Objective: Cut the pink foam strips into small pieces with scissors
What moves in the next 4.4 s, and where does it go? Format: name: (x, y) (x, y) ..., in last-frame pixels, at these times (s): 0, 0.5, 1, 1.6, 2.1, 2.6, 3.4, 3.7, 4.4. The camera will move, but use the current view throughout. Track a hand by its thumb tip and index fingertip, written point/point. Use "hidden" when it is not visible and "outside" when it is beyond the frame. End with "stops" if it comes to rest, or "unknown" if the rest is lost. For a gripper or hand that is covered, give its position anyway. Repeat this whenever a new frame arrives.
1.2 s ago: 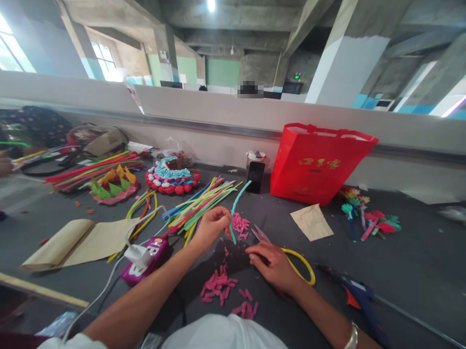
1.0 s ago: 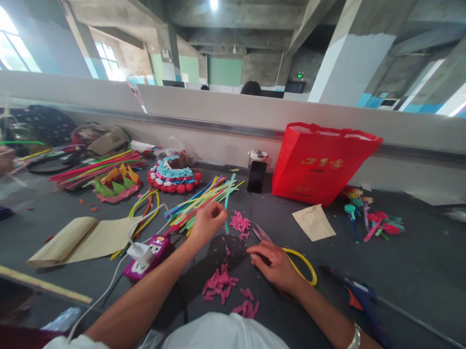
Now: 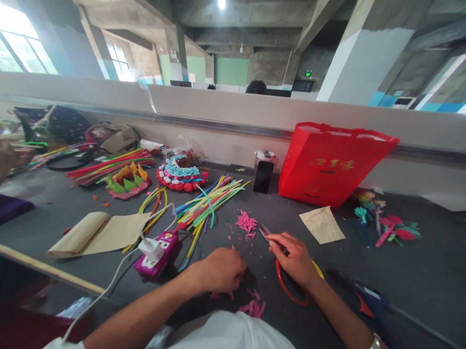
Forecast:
scissors with red and yellow handles: (280, 247) (278, 245) (277, 238) (274, 231) (279, 231) (284, 246) (291, 243) (264, 241) (264, 246)
short pink foam strip: hidden hidden hidden hidden (253, 221) (252, 223) (254, 226) (243, 223) (247, 228)
left hand: (239, 278)/(238, 279) (256, 258)/(256, 261) (261, 239)/(259, 244) (257, 244)/(259, 244) (251, 225)/(251, 229) (248, 222)/(246, 222) (252, 229)/(251, 230) (250, 227)/(249, 227) (253, 233)/(252, 232)
right hand: (273, 242)/(266, 239) (270, 243)/(263, 241) (270, 245)/(262, 242) (271, 244)/(264, 239) (280, 239)/(271, 230) (292, 259)/(292, 246) (281, 254)/(280, 234) (264, 252)/(263, 232) (263, 257)/(265, 236)

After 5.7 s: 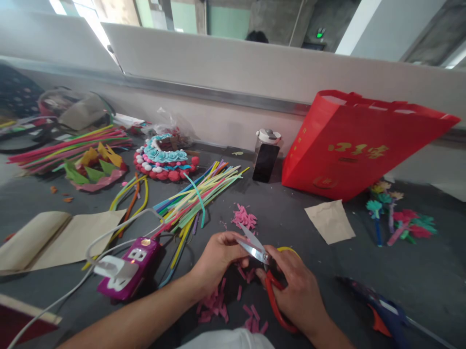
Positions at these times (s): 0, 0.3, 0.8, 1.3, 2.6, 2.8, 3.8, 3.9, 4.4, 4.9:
scissors with red and yellow handles: (265, 258) (266, 258) (277, 254) (272, 259) (280, 256) (276, 252) (264, 260) stops
short pink foam strip: hidden hidden hidden hidden (263, 262) (251, 239) stops
left hand: (255, 247)/(253, 249) (255, 249)/(254, 251) (253, 244)/(251, 246) (255, 277)/(257, 280) (261, 265)/(258, 267) (252, 244)/(248, 246) stops

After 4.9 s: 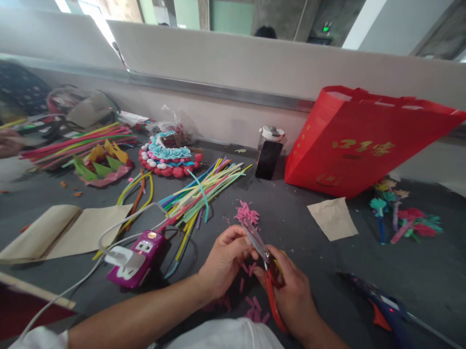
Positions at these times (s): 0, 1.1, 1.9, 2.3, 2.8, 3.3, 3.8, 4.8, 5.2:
scissors with red and yellow handles: (267, 256) (266, 256) (269, 259) (270, 258) (276, 252) (284, 245) (285, 245) (273, 255) (270, 259)
short pink foam strip: (251, 231) (250, 236) (252, 242) (256, 240) (253, 234) (243, 216) hidden hidden hidden
left hand: (253, 240)/(249, 240) (256, 244)/(251, 242) (259, 249)/(255, 246) (258, 247)/(255, 246) (252, 237)/(249, 239) (244, 228)/(247, 220) (238, 254)/(238, 255) (254, 240)/(252, 239) (250, 236)/(247, 233)
right hand: (259, 269)/(264, 248) (260, 269)/(262, 243) (259, 272)/(262, 257) (261, 271)/(263, 259) (266, 265)/(269, 250) (273, 254)/(277, 245) (273, 254)/(277, 245) (265, 265)/(269, 252) (261, 270)/(266, 253)

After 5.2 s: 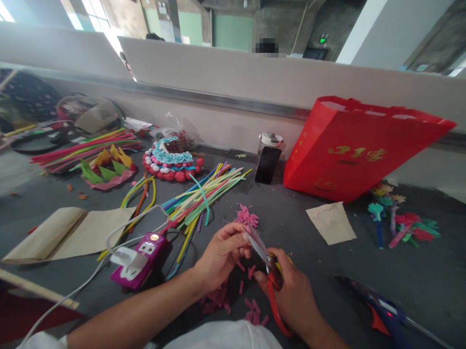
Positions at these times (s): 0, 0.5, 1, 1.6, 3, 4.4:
scissors with red and yellow handles: (269, 262) (270, 262) (269, 264) (269, 262) (284, 259) (266, 264)
short pink foam strip: (248, 230) (251, 235) (252, 237) (254, 237) hidden hidden
short pink foam strip: hidden hidden hidden hidden (266, 268) (249, 235)
left hand: (249, 238)/(247, 235) (255, 243)/(253, 242) (255, 243)/(252, 244) (255, 243)/(253, 244) (269, 268)/(265, 272) (250, 239)/(247, 243)
right hand: (260, 272)/(265, 256) (259, 273)/(265, 257) (259, 274)/(263, 265) (260, 272)/(264, 267) (272, 267)/(270, 270) (255, 275)/(261, 261)

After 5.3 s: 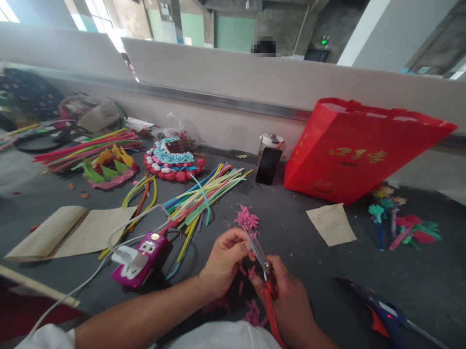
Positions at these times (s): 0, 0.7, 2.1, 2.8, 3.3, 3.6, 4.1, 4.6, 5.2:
short pink foam strip: hidden hidden (266, 260) (248, 230) (250, 232) (251, 234) (252, 235) (253, 236) (255, 238)
left hand: (253, 242)/(250, 246) (252, 242)/(250, 244) (267, 265)/(263, 265) (249, 237)/(246, 237) (253, 241)/(250, 241) (253, 241)/(250, 243) (253, 242)/(251, 243) (254, 244)/(252, 244) (256, 247)/(254, 248)

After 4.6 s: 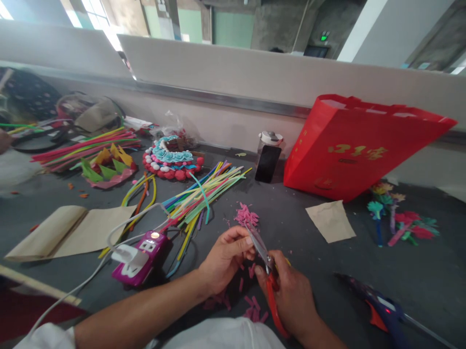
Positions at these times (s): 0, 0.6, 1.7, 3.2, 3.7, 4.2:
scissors with red and yellow handles: (268, 261) (268, 261) (271, 261) hidden hidden (279, 254)
left hand: (254, 241)/(251, 242) (256, 244)/(253, 246) (263, 248)/(259, 247) (257, 274)/(258, 268) (264, 264)/(264, 267) (269, 264)/(264, 263)

